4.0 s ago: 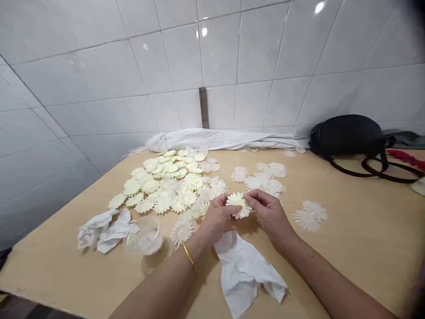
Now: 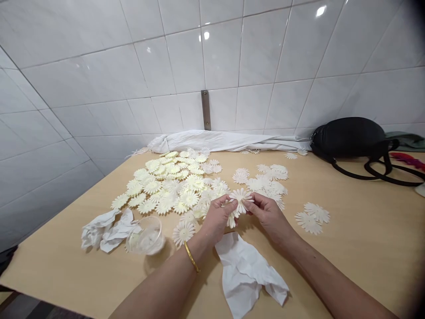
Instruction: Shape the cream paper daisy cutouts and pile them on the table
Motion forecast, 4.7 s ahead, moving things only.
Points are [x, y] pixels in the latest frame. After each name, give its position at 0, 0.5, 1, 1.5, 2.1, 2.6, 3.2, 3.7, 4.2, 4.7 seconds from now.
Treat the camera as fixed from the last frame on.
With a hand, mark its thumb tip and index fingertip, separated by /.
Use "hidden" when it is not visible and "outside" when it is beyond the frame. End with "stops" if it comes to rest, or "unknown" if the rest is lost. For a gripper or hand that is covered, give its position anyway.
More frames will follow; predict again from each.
stack of cream paper daisies: [232, 216] [234, 215] [235, 218] [232, 210] [237, 213] [241, 213] [247, 222] [244, 215] [244, 211] [240, 216]
thin white paper daisy: [241, 199] [244, 203] [243, 204] [267, 194] hidden hidden hidden hidden hidden hidden
left hand: [241, 201]/[237, 205] [241, 201]/[238, 200] [246, 204]/[244, 205] [238, 198]/[232, 200] [246, 204]/[239, 204] [243, 200]/[242, 204] [254, 209]/[255, 213] [253, 209]/[246, 211] [249, 209]/[242, 211] [248, 214]/[237, 209]
right hand: [245, 200]/[250, 210] [244, 199]/[259, 210] [245, 200]/[245, 207] [263, 193]/[265, 190] [276, 187]/[271, 186] [262, 199]/[256, 198] [249, 209]/[253, 212] [255, 206]/[250, 207] [259, 201]/[259, 210] [247, 212]/[245, 199]

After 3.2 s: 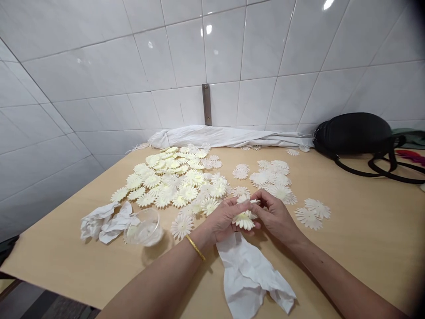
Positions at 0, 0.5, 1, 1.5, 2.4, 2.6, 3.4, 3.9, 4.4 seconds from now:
stack of cream paper daisies: [245, 215] [242, 209] [243, 205] [239, 209] [241, 208] [238, 212] [240, 215] [234, 213] [239, 221]
left hand: [253, 202]/[254, 207] [252, 202]/[245, 204] [248, 203]/[241, 204] [246, 208]/[236, 203] [248, 201]/[243, 210] [248, 200]/[240, 211] [246, 195]/[243, 206] [243, 193]/[237, 205] [252, 209]/[241, 214]
right hand: [247, 203]/[251, 206] [254, 200]/[249, 202] [259, 195]/[258, 204] [245, 206]/[244, 193] [260, 195]/[253, 195] [247, 204]/[241, 204] [256, 194]/[254, 202] [254, 197]/[257, 208] [246, 209]/[250, 207]

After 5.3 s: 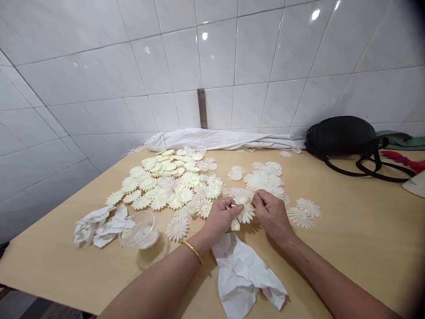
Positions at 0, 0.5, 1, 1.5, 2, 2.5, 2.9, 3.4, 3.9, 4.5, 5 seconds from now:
stack of cream paper daisies: [235, 221] [242, 209] [245, 210] [242, 208] [241, 206] [243, 215] [241, 210] [238, 209] [240, 213] [238, 210] [243, 212]
thin cream paper daisy: [245, 206] [252, 194] [260, 185] hidden hidden hidden hidden hidden hidden hidden hidden
left hand: [247, 206]/[240, 212] [254, 195]/[249, 202] [257, 197]/[251, 199] [252, 189]/[250, 198] [253, 189]/[246, 192] [257, 200]/[252, 203] [253, 195]/[246, 202] [247, 197]/[242, 195] [257, 201]/[252, 203] [253, 202]/[243, 197] [254, 196]/[248, 202]
right hand: [255, 193]/[259, 206] [263, 187]/[261, 184] [272, 186]/[272, 193] [252, 193]/[247, 190] [262, 189]/[262, 188] [252, 195]/[251, 194] [262, 186]/[269, 197] [259, 190]/[263, 197] [253, 194]/[260, 202] [261, 188]/[268, 201] [256, 191]/[261, 200]

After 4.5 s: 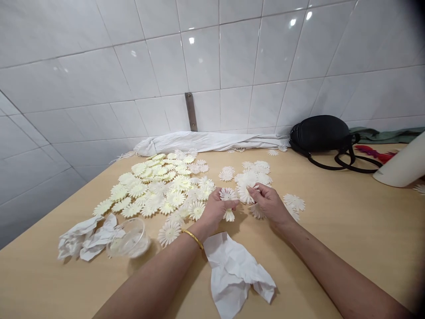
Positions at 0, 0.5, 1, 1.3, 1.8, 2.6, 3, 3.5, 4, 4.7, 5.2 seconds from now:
stack of cream paper daisies: [228, 211] [233, 212] [231, 198] [236, 200] [234, 197] [233, 198] [234, 197] [247, 183] [237, 196] [220, 192] [230, 199]
pile of white paper daisies: [253, 180] [253, 180] [253, 180] [253, 180] [253, 180] [253, 180] [253, 180] [253, 180] [253, 180] [296, 181] [291, 184]
pale pinkish paper daisy: [226, 174] [226, 174] [226, 174] [226, 174] [226, 174] [226, 174] [226, 174] [226, 174] [226, 174] [226, 174] [248, 169]
left hand: [243, 201]/[234, 198] [242, 196]/[238, 202] [235, 207]/[230, 190] [240, 198]/[232, 194] [237, 189]/[231, 198] [239, 193]/[233, 198] [238, 190]/[234, 203] [236, 199]/[232, 199] [232, 189]/[237, 189] [224, 191]/[220, 187] [233, 195]/[234, 198]
right hand: [249, 188]/[257, 200] [245, 191]/[250, 200] [237, 201]/[234, 192] [243, 197]/[245, 202] [243, 197]/[236, 188] [243, 193]/[245, 203] [238, 200]/[240, 203] [250, 188]/[251, 192] [241, 198]/[242, 203] [252, 183]/[252, 175] [248, 178]/[244, 176]

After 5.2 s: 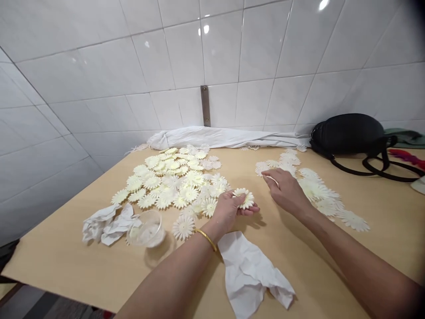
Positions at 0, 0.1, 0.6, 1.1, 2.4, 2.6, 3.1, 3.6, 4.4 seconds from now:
stack of cream paper daisies: [244, 198] [246, 201] [258, 200] [270, 191] [255, 201] [254, 200] [260, 196] [240, 191] [241, 196]
cream paper daisy: hidden hidden hidden hidden hidden hidden [260, 213] [261, 222] [266, 211]
left hand: [248, 194]/[248, 198] [253, 194]/[253, 200] [252, 190]/[255, 208] [270, 184]/[273, 192] [250, 190]/[258, 196] [261, 200]/[258, 199] [257, 193]/[260, 199] [242, 188]/[243, 189] [248, 194]/[245, 197]
right hand: [263, 178]/[259, 176] [263, 185]/[257, 185] [262, 195]/[262, 198] [273, 182]/[274, 192] [257, 194]/[261, 202] [259, 192]/[268, 203] [261, 190]/[271, 204] [260, 194]/[268, 205] [261, 204]/[262, 203]

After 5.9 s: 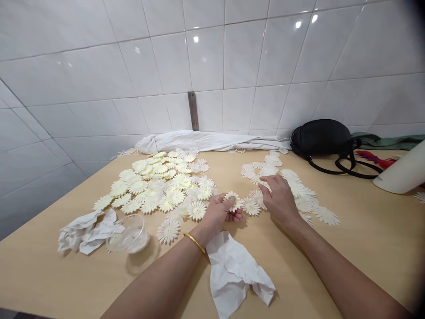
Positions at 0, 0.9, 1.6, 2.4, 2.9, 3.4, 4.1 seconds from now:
thin cream paper daisy: hidden hidden hidden hidden [243, 197] [253, 187] [249, 188]
left hand: [240, 197]/[236, 202] [237, 190]/[244, 198] [250, 205]/[245, 200] [244, 196]/[236, 202] [239, 195]/[236, 193] [241, 195]/[233, 201] [240, 198]/[232, 198]
right hand: [260, 185]/[258, 183] [243, 193]/[245, 200] [241, 194]/[247, 205] [248, 187]/[253, 201] [246, 189]/[254, 203] [253, 183]/[259, 198] [249, 188]/[259, 197]

